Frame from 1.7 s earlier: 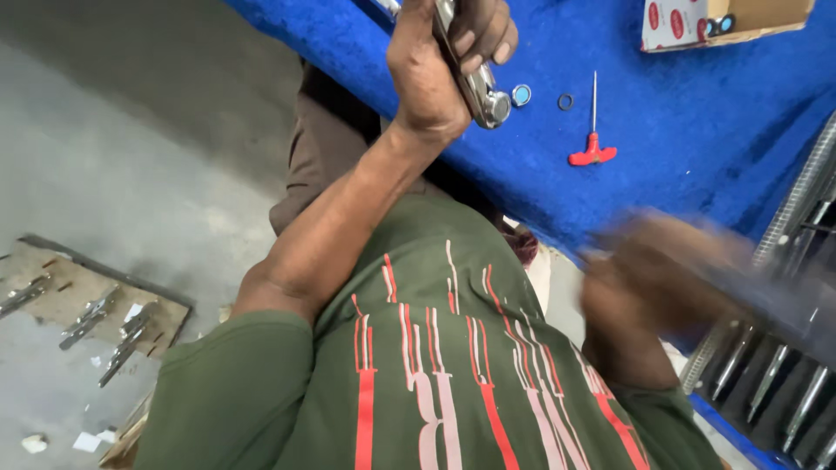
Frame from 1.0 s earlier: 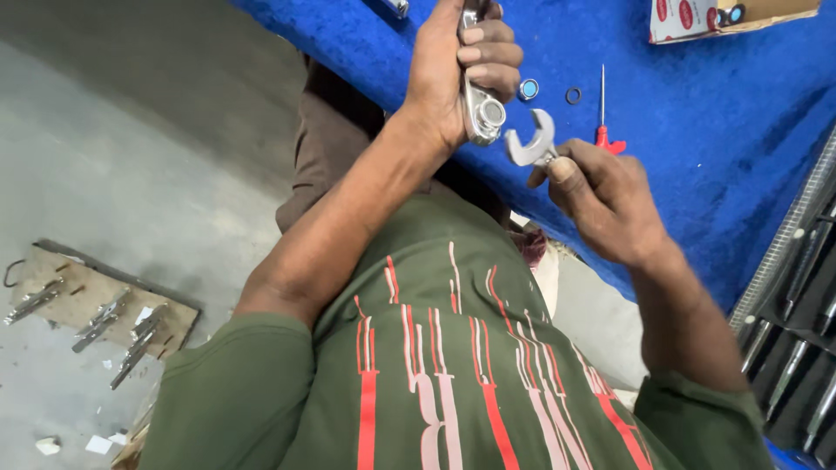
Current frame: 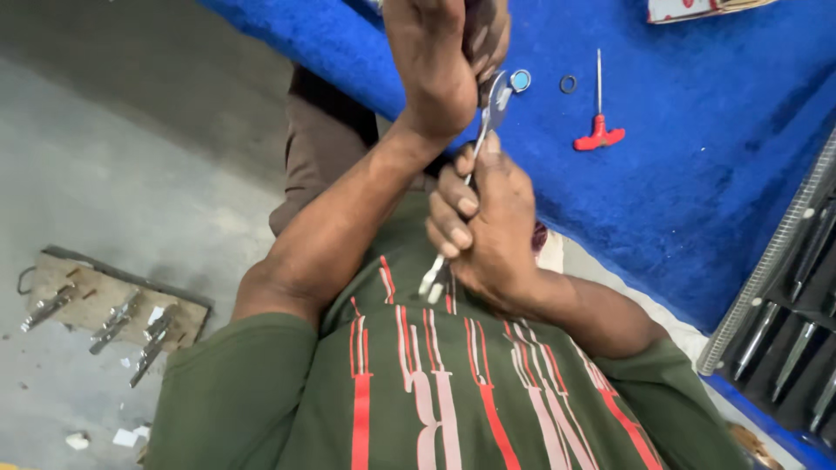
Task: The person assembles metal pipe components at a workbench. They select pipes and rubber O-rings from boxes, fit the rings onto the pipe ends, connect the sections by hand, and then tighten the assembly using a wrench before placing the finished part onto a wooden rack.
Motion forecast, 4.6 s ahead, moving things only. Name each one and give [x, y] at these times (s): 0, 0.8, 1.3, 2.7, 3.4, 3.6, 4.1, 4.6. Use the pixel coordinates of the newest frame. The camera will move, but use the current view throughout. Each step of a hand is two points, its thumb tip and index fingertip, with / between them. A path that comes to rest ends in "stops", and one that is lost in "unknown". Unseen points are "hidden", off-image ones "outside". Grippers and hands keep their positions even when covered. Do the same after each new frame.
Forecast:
chrome L-shaped faucet spout: [470, 39] [411, 13] [400, 6] [501, 57] [524, 69] [525, 66] outside outside
steel open-ended wrench: [468, 183] [676, 267] [755, 253] [526, 169] [519, 215] [523, 205] [594, 142] [540, 164]
left hand: outside/[465, 36] outside/[416, 31] outside [493, 8]/[524, 61] [499, 37]/[523, 91] [502, 22]/[526, 75] outside outside
right hand: [498, 143]/[466, 169] [583, 172]/[622, 109] [531, 155]/[543, 97] [532, 164]/[540, 173] [521, 207]/[526, 237] [531, 191]/[531, 214] [598, 141]/[586, 167] [535, 176]/[565, 119]

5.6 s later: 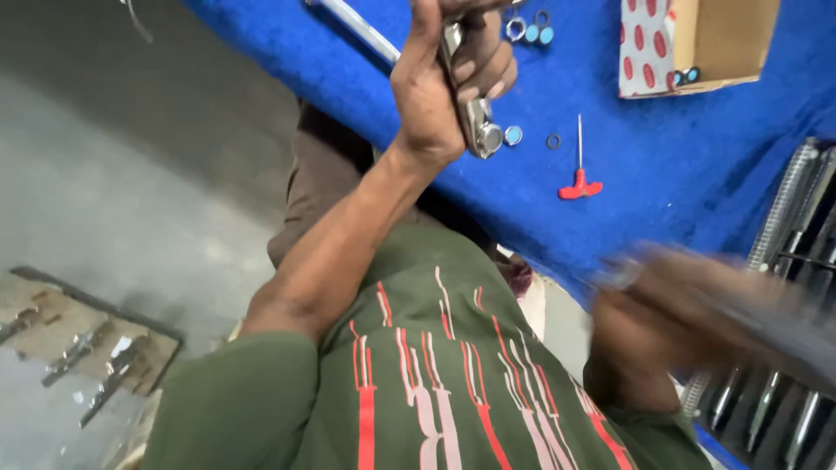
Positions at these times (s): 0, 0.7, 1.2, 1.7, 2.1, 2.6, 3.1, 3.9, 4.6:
chrome L-shaped faucet spout: [452, 33] [473, 40] [506, 67] [509, 80] [523, 86] [527, 93] outside outside [646, 21]
steel open-ended wrench: [725, 313] [553, 181] [537, 179] [530, 198] [531, 208] [524, 227] [646, 178] [638, 202] [640, 201]
left hand: outside/[473, 38] outside/[486, 24] [508, 30]/[527, 59] [514, 50]/[527, 75] [528, 60]/[541, 85] [518, 61]/[544, 89] outside/[501, 21] outside/[571, 22] [599, 8]/[618, 52]
right hand: [546, 173]/[551, 141] [552, 184]/[541, 182] [545, 178]/[539, 178] [535, 195]/[536, 212] [536, 203]/[542, 224] [532, 221]/[525, 246] [645, 177]/[640, 200] [625, 199]/[641, 188] [628, 196]/[644, 187]

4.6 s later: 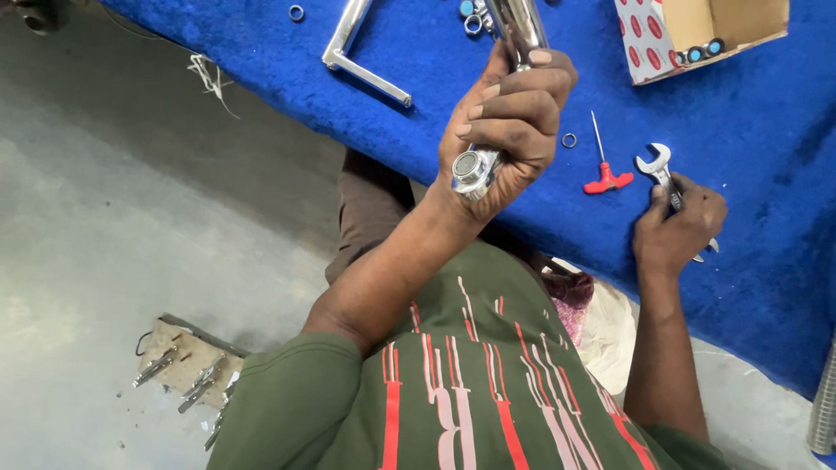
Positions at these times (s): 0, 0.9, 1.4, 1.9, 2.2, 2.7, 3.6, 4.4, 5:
chrome L-shaped faucet spout: [522, 37] outside outside outside outside outside hidden hidden hidden
chrome L-shaped faucet spout: hidden hidden hidden hidden hidden outside [736, 151] [462, 98] [464, 94]
left hand: [509, 35]/[525, 63] [518, 102]/[539, 114] [494, 127]/[492, 127] [491, 130]/[489, 128] [493, 126]/[489, 127] [502, 128]/[496, 128] [533, 143]/[510, 87] [420, 99]/[462, 122] [422, 100]/[453, 126]
right hand: [658, 193]/[673, 181] outside outside outside outside outside [775, 196]/[811, 179] [706, 49]/[702, 34] outside

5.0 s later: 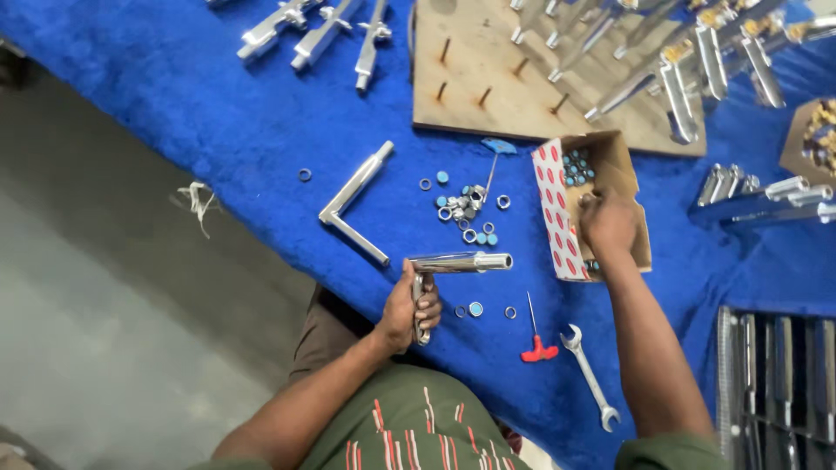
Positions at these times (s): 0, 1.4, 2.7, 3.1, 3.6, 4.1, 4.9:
chrome L-shaped faucet spout: [438, 264] [449, 219] [460, 242] [455, 248] stops
small chrome aerator with blue insert: hidden [479, 328] [445, 343] [451, 334] [446, 349] [446, 347] [446, 354]
left hand: [403, 261]/[426, 287] [400, 234]/[444, 255] [410, 246]/[440, 275] [409, 253]/[440, 277] [409, 257]/[440, 284] stops
right hand: [587, 201]/[596, 190] [492, 335]/[480, 314] [453, 349]/[445, 341] [458, 340]/[455, 321] [454, 354]/[450, 339] [455, 350]/[452, 335] [456, 356]/[448, 351]

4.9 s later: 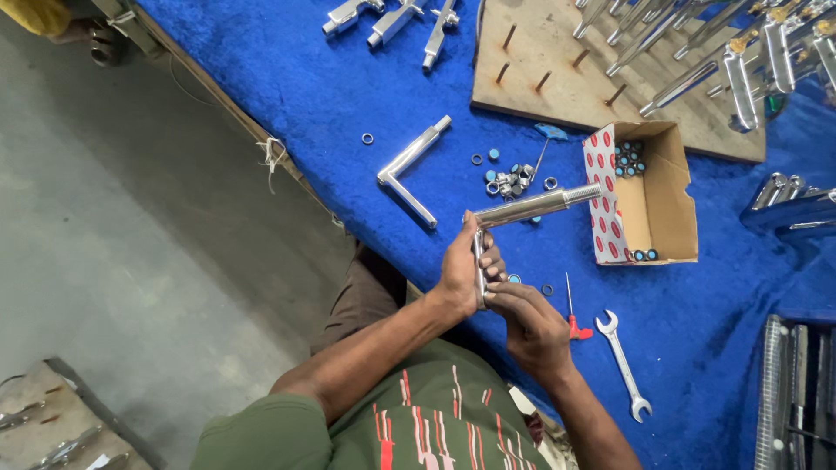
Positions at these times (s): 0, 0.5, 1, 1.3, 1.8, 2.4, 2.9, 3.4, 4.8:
chrome L-shaped faucet spout: [507, 213] [506, 215] [503, 216] [501, 218] [500, 220] [501, 222] [485, 229] [488, 241] [487, 258]
left hand: [462, 212]/[484, 245] [460, 215]/[484, 243] [463, 215]/[485, 243] [463, 215]/[481, 247] [462, 218]/[482, 248] [465, 221]/[483, 249] [459, 225]/[481, 255] [472, 223]/[493, 252] [485, 237]/[493, 257]

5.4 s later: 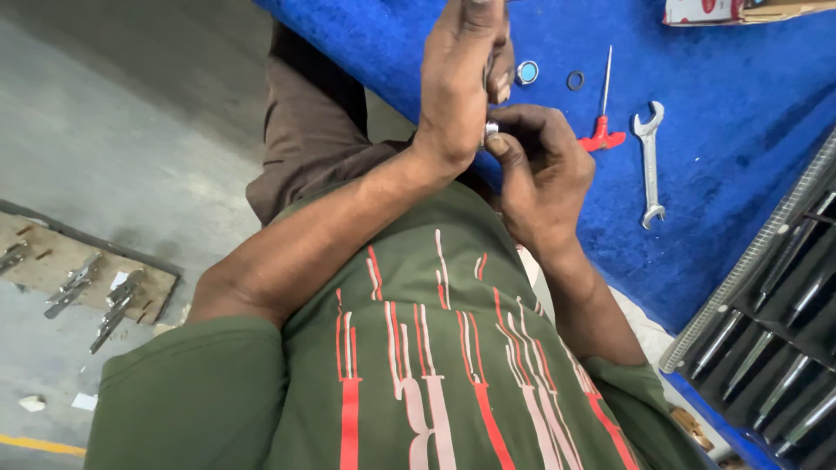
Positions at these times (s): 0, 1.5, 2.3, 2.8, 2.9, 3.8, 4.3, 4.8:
chrome L-shaped faucet spout: [494, 39] [567, 0] [535, 0] outside [551, 13] outside outside [505, 41]
left hand: outside/[496, 35] outside/[512, 49] outside/[497, 33] outside/[485, 41] [489, 20]/[502, 58] [454, 8]/[484, 42] outside/[470, 39] [450, 80]/[459, 91]
right hand: [499, 132]/[503, 115] [518, 90]/[509, 114] [478, 155]/[493, 145] [497, 97]/[490, 121] [496, 89]/[481, 116] [493, 78]/[485, 76] [494, 77]/[486, 100] [454, 107]/[452, 125]

